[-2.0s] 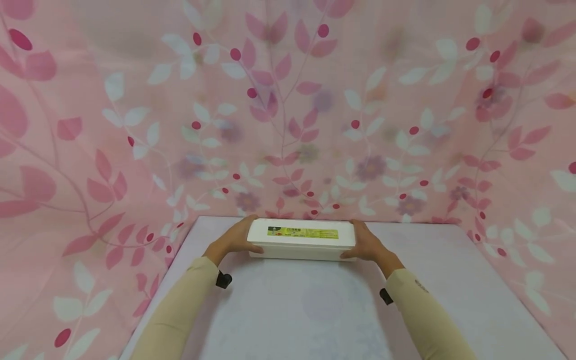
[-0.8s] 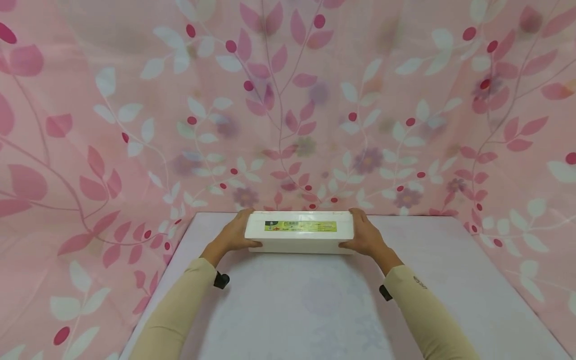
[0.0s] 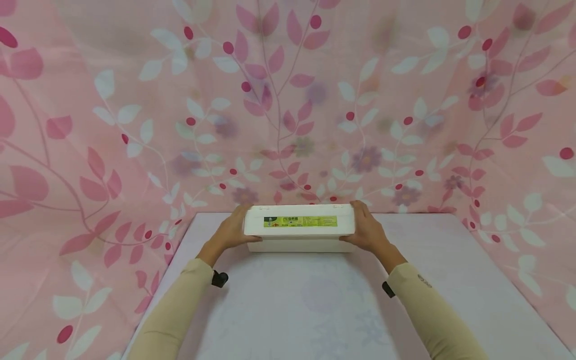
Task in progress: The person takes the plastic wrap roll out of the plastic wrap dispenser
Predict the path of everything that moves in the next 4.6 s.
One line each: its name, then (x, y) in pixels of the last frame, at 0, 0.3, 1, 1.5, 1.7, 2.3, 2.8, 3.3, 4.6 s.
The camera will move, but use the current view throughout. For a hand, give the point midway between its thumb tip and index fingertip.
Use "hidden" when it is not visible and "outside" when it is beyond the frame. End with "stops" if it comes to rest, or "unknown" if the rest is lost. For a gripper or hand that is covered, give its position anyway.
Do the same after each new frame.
white dispenser lid with green label: (300, 222) (300, 220) (298, 227) (293, 228) (294, 228) (294, 235) (296, 242) (299, 254) (297, 270)
left hand: (254, 223) (255, 219) (252, 227) (246, 229) (246, 229) (247, 235) (248, 243) (249, 255) (249, 272)
right hand: (345, 221) (345, 220) (341, 228) (338, 231) (339, 230) (341, 238) (344, 246) (346, 257) (344, 272)

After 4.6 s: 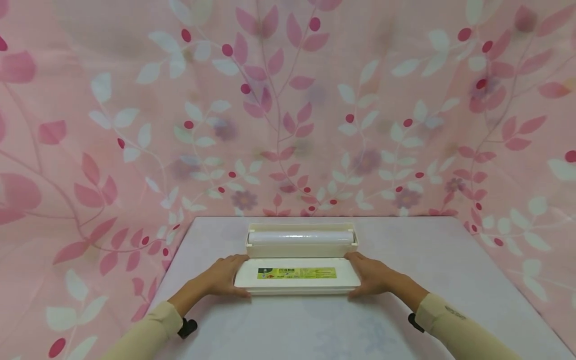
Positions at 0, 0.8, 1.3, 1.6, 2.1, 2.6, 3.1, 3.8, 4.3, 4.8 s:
left hand: (248, 277) (247, 277) (246, 279) (246, 279) (241, 281) stops

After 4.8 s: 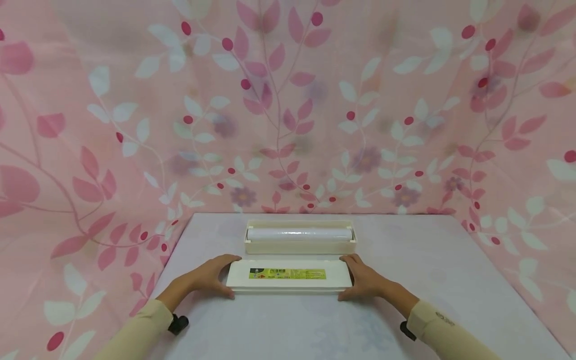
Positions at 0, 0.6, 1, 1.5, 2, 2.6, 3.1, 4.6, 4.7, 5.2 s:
right hand: (337, 278) (337, 277) (343, 274) (367, 253) (371, 250) (368, 242) (358, 237) (333, 234) (332, 234) (327, 235)

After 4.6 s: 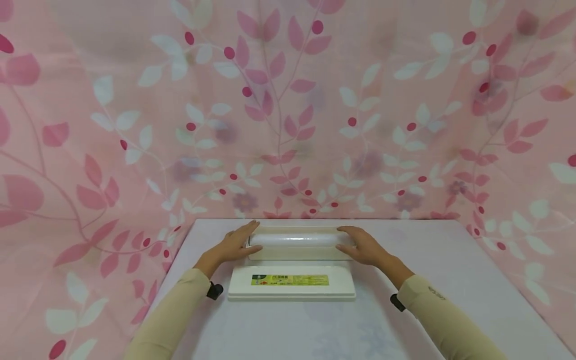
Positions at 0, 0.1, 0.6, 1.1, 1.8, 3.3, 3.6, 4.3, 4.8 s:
right hand: (336, 239) (334, 240) (329, 240) (323, 238) (316, 239) stops

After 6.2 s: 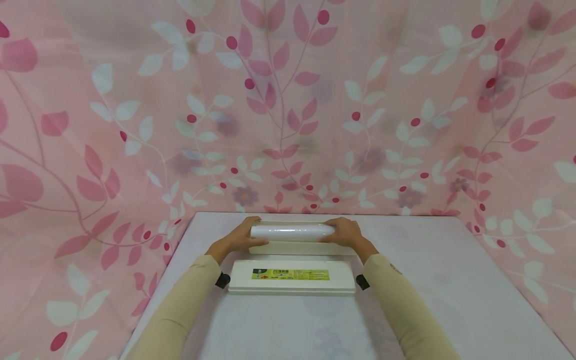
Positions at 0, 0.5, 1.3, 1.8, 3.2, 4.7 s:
plastic wrap roll: (301, 232) (301, 231) (301, 228) (302, 224) (308, 224) (334, 215)
right hand: (319, 234) (320, 233) (321, 231) (323, 228) (330, 228) (355, 224)

